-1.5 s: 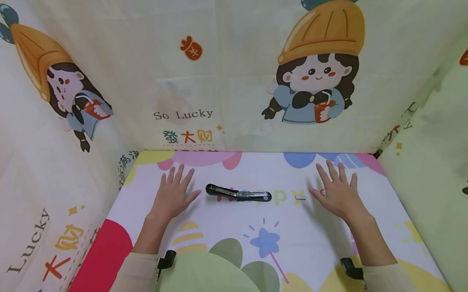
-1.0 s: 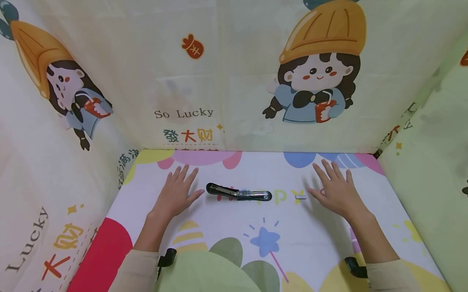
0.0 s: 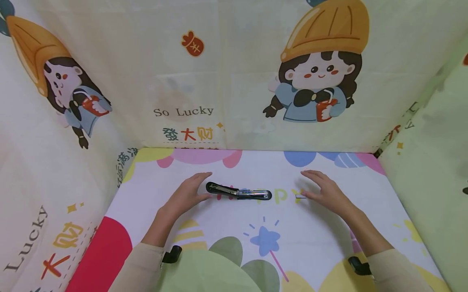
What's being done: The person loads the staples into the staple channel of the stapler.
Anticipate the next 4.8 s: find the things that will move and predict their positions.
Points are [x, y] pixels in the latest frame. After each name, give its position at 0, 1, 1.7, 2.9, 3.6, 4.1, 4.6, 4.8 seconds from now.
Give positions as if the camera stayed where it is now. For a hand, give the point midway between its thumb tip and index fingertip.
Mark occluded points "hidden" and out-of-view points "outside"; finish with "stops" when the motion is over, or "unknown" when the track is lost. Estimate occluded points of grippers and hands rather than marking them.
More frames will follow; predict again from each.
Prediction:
strip of silver staples: [301, 196] [301, 196] [301, 196] [268, 190] [250, 192] stops
right hand: [303, 184] [300, 196] [301, 198] [267, 192] [249, 194] stops

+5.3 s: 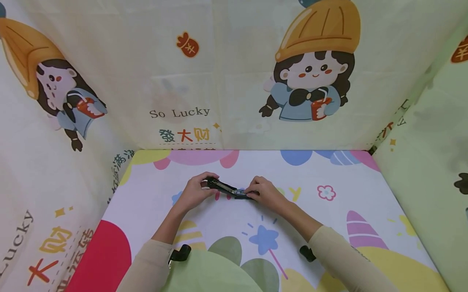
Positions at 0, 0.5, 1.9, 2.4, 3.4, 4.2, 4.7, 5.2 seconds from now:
black stapler: [236, 192] [236, 192] [237, 192] [237, 192] [244, 190] [251, 189] [254, 191] [254, 192]
left hand: [217, 186] [217, 186] [217, 187] [217, 186] [234, 182] [253, 186] [260, 190] [256, 191]
right hand: [245, 197] [245, 197] [261, 196] [266, 196] stops

